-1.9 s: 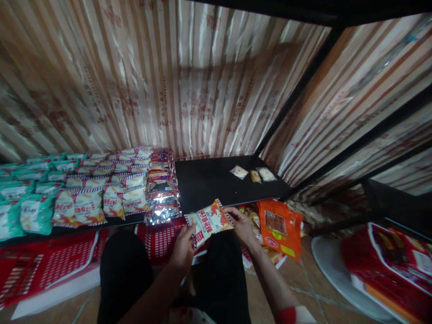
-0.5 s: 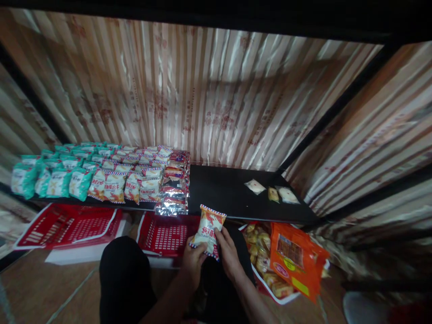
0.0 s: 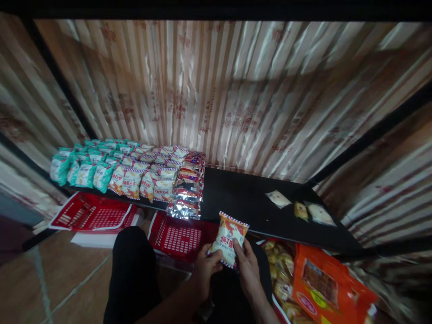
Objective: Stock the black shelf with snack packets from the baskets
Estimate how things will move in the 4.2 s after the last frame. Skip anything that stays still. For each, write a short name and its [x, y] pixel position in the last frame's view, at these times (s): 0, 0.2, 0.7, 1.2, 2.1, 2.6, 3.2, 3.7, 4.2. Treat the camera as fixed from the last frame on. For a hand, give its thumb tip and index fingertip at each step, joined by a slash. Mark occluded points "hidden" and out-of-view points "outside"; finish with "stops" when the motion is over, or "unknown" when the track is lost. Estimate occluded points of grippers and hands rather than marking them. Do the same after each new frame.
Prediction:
white and orange snack bag with striped edges: [229, 240] [220, 233] [195, 219] [184, 219] [155, 216] [115, 195] [110, 181] [110, 180] [102, 190]
left hand: [222, 250]/[218, 246] [213, 244]/[209, 241] [186, 236]/[181, 226] [177, 238]/[171, 221] [153, 233]/[145, 216] [113, 205]/[110, 198] [112, 189]/[103, 181] [112, 189]/[101, 179] [93, 201]/[103, 190]
right hand: [235, 241]/[234, 234] [224, 236]/[227, 229] [194, 224]/[202, 216] [183, 223]/[191, 216] [150, 221]/[160, 215] [110, 200]/[120, 190] [113, 187]/[116, 180] [111, 185]/[116, 178] [102, 191]/[103, 175]

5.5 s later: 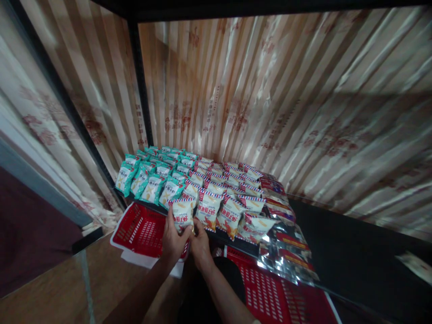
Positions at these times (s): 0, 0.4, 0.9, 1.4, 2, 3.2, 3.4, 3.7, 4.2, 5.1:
white and orange snack bag with striped edges: [182, 215] [183, 212] [186, 205] [190, 203] [190, 200] [192, 197] [191, 196] stops
left hand: [187, 225]/[171, 207] [184, 220]/[173, 203] [188, 213]/[178, 198] [193, 214]/[183, 199] [193, 210]/[186, 197] [193, 206]/[186, 194] stops
right hand: [187, 227]/[188, 221] [189, 228]/[188, 219] [198, 228]/[196, 215] [199, 230]/[196, 215] [203, 218]/[198, 208] [204, 213]/[203, 196] [201, 212]/[200, 197] [200, 206]/[201, 191] [203, 207]/[205, 191] [201, 207]/[204, 192]

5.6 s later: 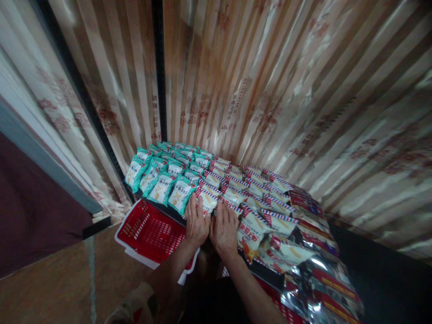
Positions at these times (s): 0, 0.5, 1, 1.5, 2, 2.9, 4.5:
white and orange snack bag with striped edges: [206, 200] [207, 200] [208, 200] [206, 199] [206, 202] [198, 213] [198, 213]
left hand: [207, 213]/[200, 197] [206, 213]/[199, 197] [207, 211]/[200, 195] [205, 211]/[199, 196] [205, 214]/[198, 197] [229, 289]/[232, 275] unknown
right hand: [214, 216]/[221, 200] [213, 217]/[220, 200] [214, 218]/[221, 202] [214, 220]/[218, 203] [213, 223]/[219, 206] [238, 300]/[238, 275] unknown

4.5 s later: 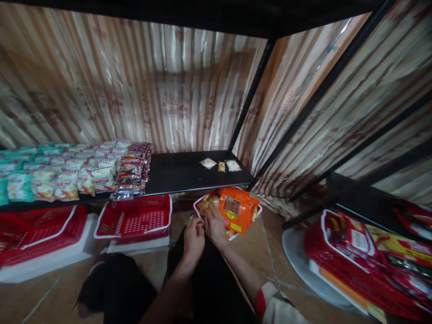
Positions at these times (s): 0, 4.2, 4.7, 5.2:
flat orange snack-stick packet: [234, 208] [216, 212] [218, 212] [219, 209]
right hand: [207, 219]/[204, 209] [222, 207]/[223, 199] [226, 207]/[225, 196] [233, 201]/[231, 202]

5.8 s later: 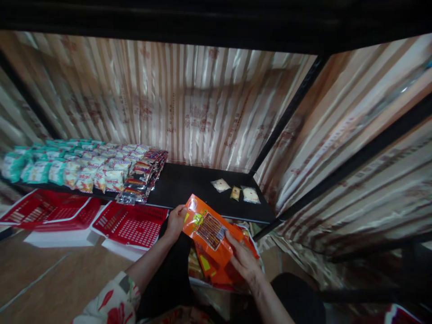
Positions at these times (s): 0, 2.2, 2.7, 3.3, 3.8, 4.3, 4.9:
flat orange snack-stick packet: [209, 230] [178, 189] [180, 177] [177, 169] [176, 168] stops
left hand: [188, 209]/[190, 210] [175, 183]/[177, 183] [174, 179]/[172, 175] [171, 172]/[170, 169] stops
right hand: [225, 232]/[221, 231] [181, 187]/[184, 188] [184, 175]/[184, 175] [181, 170]/[181, 170] stops

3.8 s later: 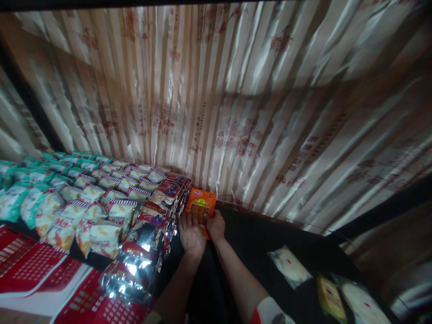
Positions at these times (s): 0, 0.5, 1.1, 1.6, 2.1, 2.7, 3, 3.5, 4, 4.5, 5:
left hand: [198, 226]/[195, 218] [198, 226]/[194, 217] [196, 225]/[193, 216] [204, 234]/[200, 225] [238, 291]/[238, 277] outside outside outside outside outside outside
right hand: [208, 215]/[209, 211] [205, 216]/[208, 209] [204, 216]/[205, 210] [214, 231]/[212, 225] [247, 285]/[239, 273] outside outside outside outside outside outside

